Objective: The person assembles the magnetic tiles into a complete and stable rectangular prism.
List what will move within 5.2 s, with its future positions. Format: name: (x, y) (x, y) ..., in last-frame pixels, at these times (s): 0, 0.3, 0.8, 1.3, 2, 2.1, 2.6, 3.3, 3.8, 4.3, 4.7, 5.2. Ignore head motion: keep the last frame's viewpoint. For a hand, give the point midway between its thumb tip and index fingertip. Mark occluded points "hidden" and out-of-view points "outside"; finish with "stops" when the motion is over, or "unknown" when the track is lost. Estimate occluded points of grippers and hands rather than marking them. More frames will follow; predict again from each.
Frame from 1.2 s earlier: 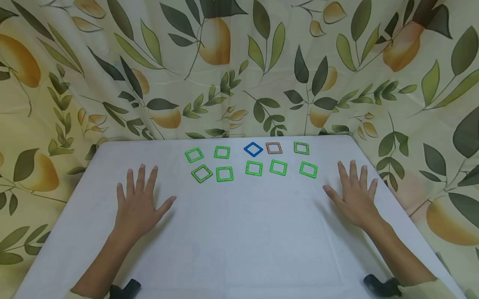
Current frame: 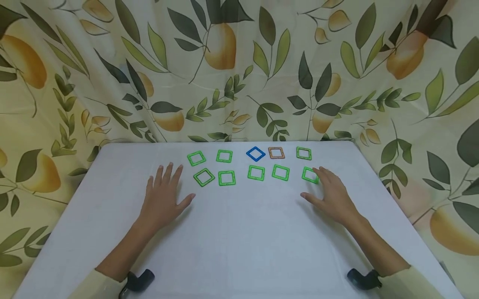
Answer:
left hand: (196, 181) (212, 182) (231, 180) (242, 176) (253, 173) (254, 173) (260, 173) (264, 170) (264, 170) (264, 172) stops
right hand: (316, 182) (311, 181) (308, 178) (301, 176) (297, 174) (296, 174) (295, 173) (292, 171) (290, 170) (290, 173) (287, 174) (283, 174)

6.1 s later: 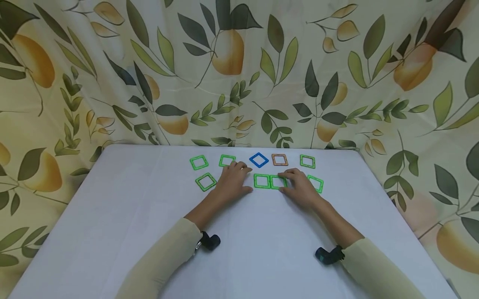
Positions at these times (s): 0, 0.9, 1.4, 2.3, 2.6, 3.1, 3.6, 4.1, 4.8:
green square magnetic tile: (261, 181) (261, 181) (260, 184) (256, 185) (252, 186) (249, 188) stops
green square magnetic tile: (278, 182) (279, 183) (277, 185) (273, 187) (270, 187) (266, 189) stops
green square magnetic tile: (225, 182) (225, 182) (228, 184) (236, 177) (238, 176) (242, 180) stops
left hand: (260, 179) (240, 183) (238, 184) (246, 178) (247, 177) (250, 180) (251, 184) stops
right hand: (287, 182) (287, 182) (286, 186) (282, 185) (279, 186) (275, 187) (274, 187) (274, 187) (278, 184)

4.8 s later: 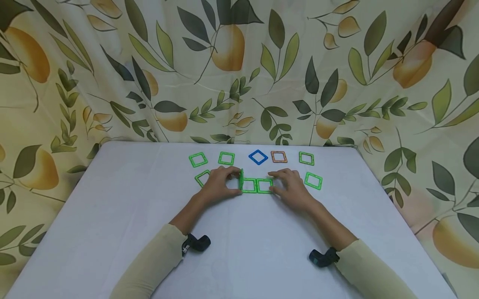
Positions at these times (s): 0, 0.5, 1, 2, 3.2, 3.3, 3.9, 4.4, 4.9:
green square magnetic tile: (314, 181) (314, 181) (314, 181) (313, 180) (297, 179) (295, 179) (278, 181) (265, 184) (256, 186)
right hand: (277, 181) (297, 176) (315, 176) (324, 180) (314, 179) (312, 179) (294, 180) (280, 182) (272, 184)

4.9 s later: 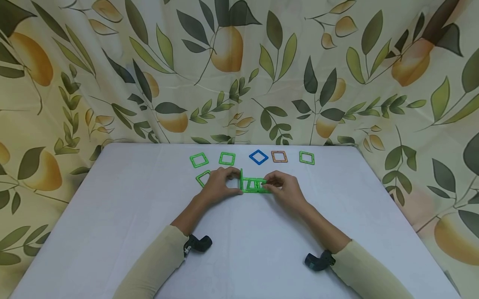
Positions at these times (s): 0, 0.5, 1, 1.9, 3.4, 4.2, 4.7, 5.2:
right hand: (272, 183) (267, 185) (267, 187) (271, 185) (312, 160) (320, 157) stops

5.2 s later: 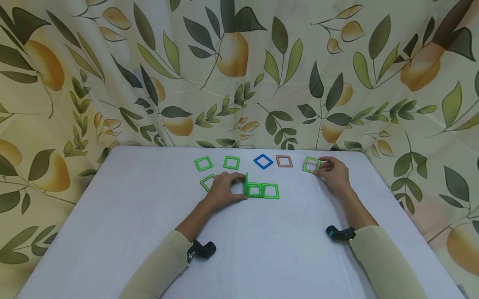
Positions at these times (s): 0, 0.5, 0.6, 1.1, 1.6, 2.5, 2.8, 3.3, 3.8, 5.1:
green square magnetic tile: (271, 191) (271, 191) (271, 191) (271, 191) (271, 191) (271, 191) (271, 191) (271, 191) (272, 194) (257, 203)
green square magnetic tile: (246, 184) (246, 184) (246, 184) (246, 185) (247, 184) (246, 184) (247, 184) (247, 183) (248, 181) (253, 175)
green square magnetic tile: (254, 192) (254, 192) (254, 192) (254, 192) (254, 192) (254, 192) (254, 192) (254, 192) (254, 191) (246, 184)
green and orange square magnetic tile: (311, 165) (306, 169) (303, 170) (291, 178) (282, 186) (274, 191) (273, 192) (274, 192) (274, 197) (248, 200)
left hand: (255, 187) (255, 187) (255, 186) (255, 187) (255, 187) (255, 187) (255, 187) (256, 184) (258, 190) (255, 176)
right hand: (325, 165) (322, 169) (320, 170) (308, 176) (298, 184) (291, 190) (289, 192) (286, 194) (280, 203) (283, 181)

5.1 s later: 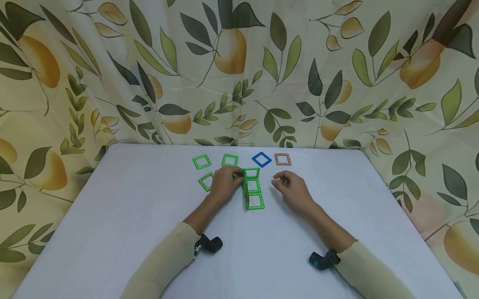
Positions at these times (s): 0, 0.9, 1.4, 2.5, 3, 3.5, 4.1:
orange square magnetic tile: (283, 159) (283, 159) (284, 160) (285, 161) (287, 162) (283, 166) (275, 173)
right hand: (282, 179) (294, 157) (296, 159) (297, 160) (301, 162) (296, 168) (284, 179)

